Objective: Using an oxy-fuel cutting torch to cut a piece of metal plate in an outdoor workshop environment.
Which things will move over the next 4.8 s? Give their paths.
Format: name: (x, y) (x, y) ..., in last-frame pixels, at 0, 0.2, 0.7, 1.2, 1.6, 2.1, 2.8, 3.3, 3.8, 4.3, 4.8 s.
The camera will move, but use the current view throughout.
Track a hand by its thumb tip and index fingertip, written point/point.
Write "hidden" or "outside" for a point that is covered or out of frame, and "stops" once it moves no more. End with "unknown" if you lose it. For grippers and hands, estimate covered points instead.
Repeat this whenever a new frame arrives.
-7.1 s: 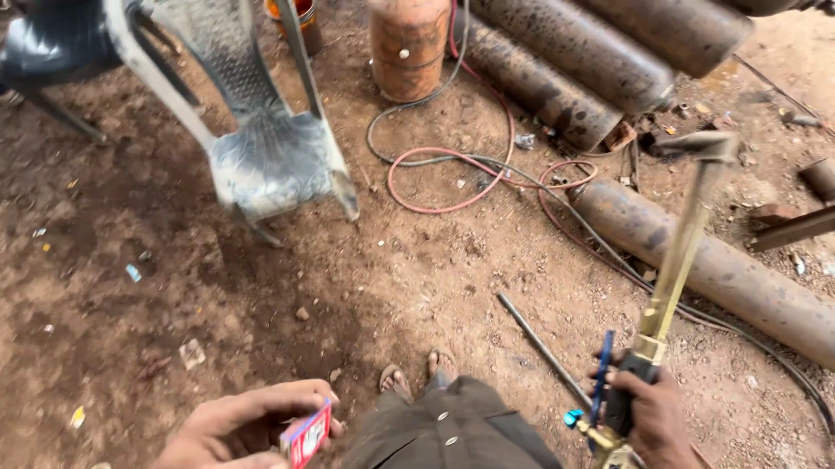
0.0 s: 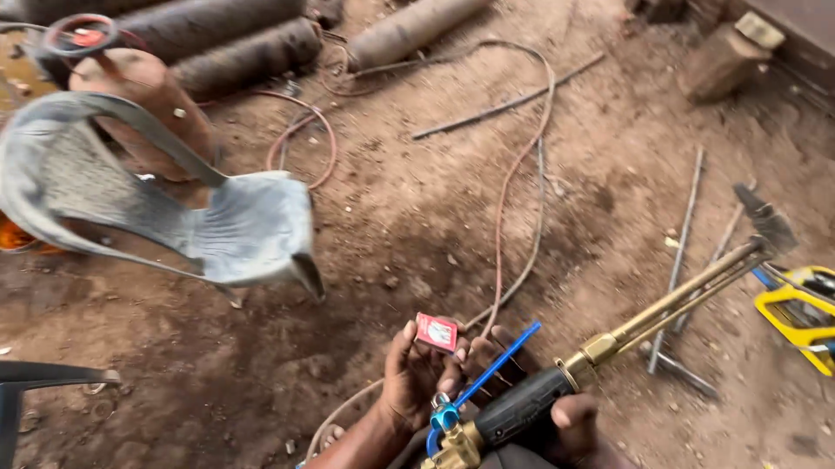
brass cutting torch with black grip and blue lever: hidden (573, 394) (502, 421) (579, 375) (574, 376) (511, 409) (521, 402) (511, 403) (502, 424) (530, 407) (537, 400)
small red matchbox: (436, 332) (467, 337) (467, 341) (480, 348) (486, 353) (477, 348) (479, 352) (470, 350) (471, 351) (485, 357) (484, 358)
wooden matchstick: hidden hidden hidden hidden hidden hidden (517, 370) (515, 361) (513, 356) (511, 350) (531, 345)
left hand: (409, 321)/(461, 329) (436, 325)/(483, 336) (454, 349)/(470, 326) (471, 352)/(473, 327) (471, 343)/(464, 346) (460, 334)/(460, 344) (460, 336)/(458, 343) (457, 334)/(455, 345) (471, 355)/(475, 342) (471, 360)/(490, 355) (475, 364)/(484, 341)

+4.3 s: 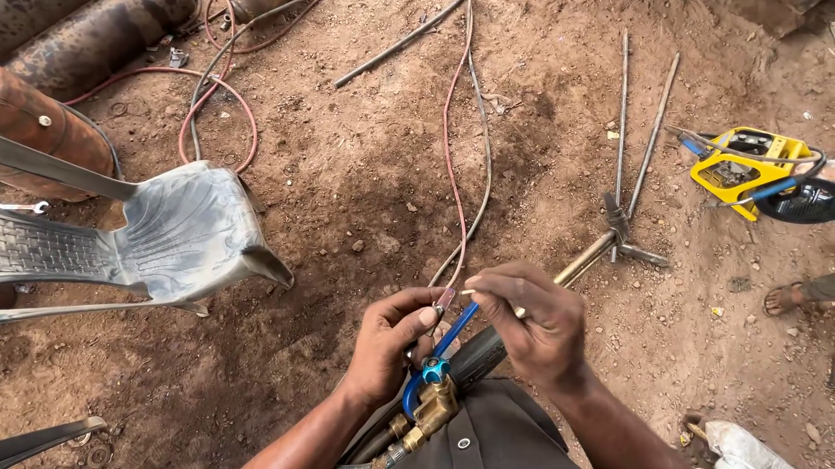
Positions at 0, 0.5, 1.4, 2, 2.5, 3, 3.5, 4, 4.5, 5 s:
brass cutting torch with black grip and blue lever: (498, 337) (504, 329) (499, 332) (498, 331) (497, 332) (498, 329) (496, 319) (467, 349) (471, 338) (465, 341)
small red matchbox: (444, 302) (443, 304) (425, 314) (426, 314) (426, 315) (425, 316) (433, 312) (442, 308) (437, 300) (438, 301)
wooden matchstick: (468, 292) (486, 280) (590, 203) (580, 206) (573, 207) (567, 208) hidden hidden hidden hidden
left hand: (430, 311)/(448, 298) (435, 314)/(439, 286) (425, 305)/(418, 289) (425, 302)/(421, 300) (425, 305)/(424, 307) (423, 304)/(425, 309) (421, 302)/(428, 299) (428, 296)/(423, 304) (423, 287)/(424, 300) (427, 288)/(423, 300)
right hand: (476, 295)/(471, 290) (498, 276)/(494, 274) (600, 209)/(607, 207) (586, 212)/(592, 209) (582, 213)/(586, 209) (577, 214)/(580, 210) (523, 241)/(510, 231) (456, 326)/(455, 301) (470, 313)/(472, 297) (459, 320)/(467, 313)

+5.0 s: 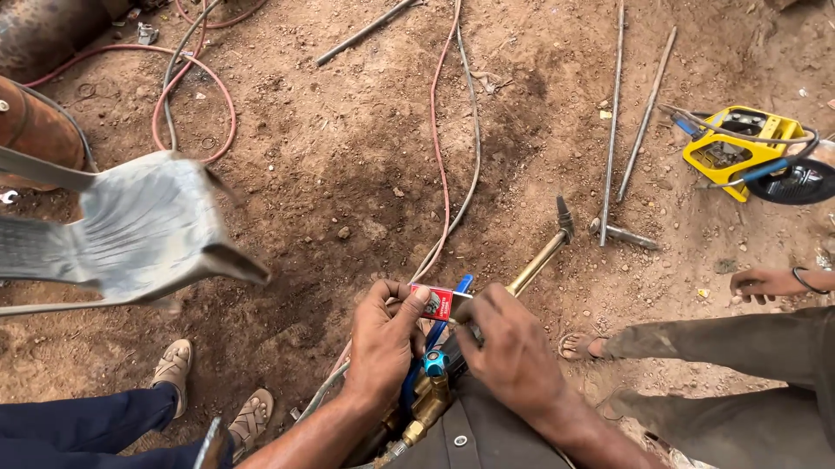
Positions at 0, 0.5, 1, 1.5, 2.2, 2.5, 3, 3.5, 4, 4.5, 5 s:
brass cutting torch with black grip and blue lever: (462, 344) (477, 337) (486, 334) (494, 325) (493, 323) (493, 322) (491, 327) (494, 317) (490, 316) (495, 320) (492, 324)
small red matchbox: (434, 302) (439, 302) (447, 299) (450, 301) (453, 302) (455, 302) (456, 303) (453, 299) (449, 297) (456, 301) (455, 300)
wooden matchstick: hidden (496, 293) (471, 294) (481, 286) (496, 274) (506, 266) (500, 266) (495, 267) (558, 205) hidden hidden
left hand: (422, 290)/(419, 301) (423, 289)/(421, 291) (466, 311)/(447, 287) (455, 316)/(455, 301) (456, 322)/(439, 282) (456, 321)/(439, 281) (458, 320)/(439, 283) (456, 318)/(436, 280) (455, 309)/(433, 283) (463, 310)/(439, 296) (457, 305)/(441, 297)
right hand: (456, 323)/(464, 315) (496, 306)/(488, 293) (489, 294)/(472, 283) (497, 287)/(483, 274) (501, 267)/(499, 265) (505, 271)/(504, 265) (491, 282)/(491, 281) (502, 268)/(506, 261) (561, 209)/(567, 209) (560, 211)/(568, 212) (526, 292)/(483, 303)

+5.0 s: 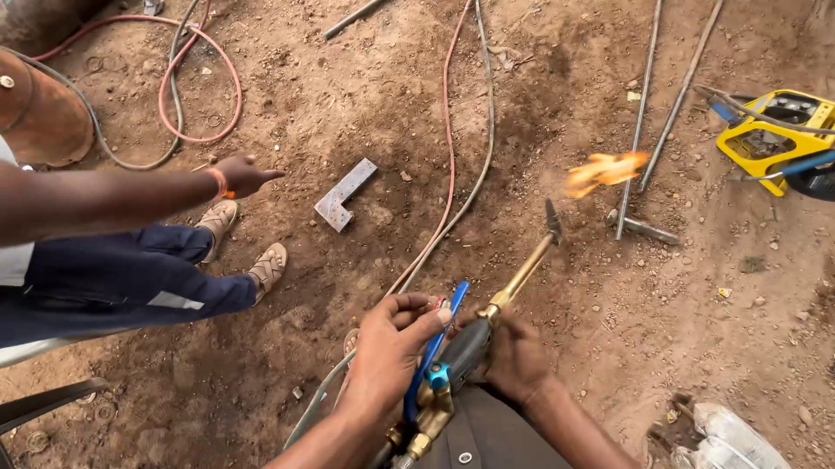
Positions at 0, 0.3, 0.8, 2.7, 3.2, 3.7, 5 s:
brass cutting torch with black grip and blue lever: (483, 324) (488, 321) (473, 323) hidden (614, 279) (482, 230) (455, 227)
left hand: (439, 314)/(427, 301) (428, 311)/(412, 296) (465, 336)/(445, 297) (114, 358)/(165, 341) unknown
right hand: (519, 293)/(475, 302) (499, 306)/(477, 316) (484, 310)/(459, 315) unknown

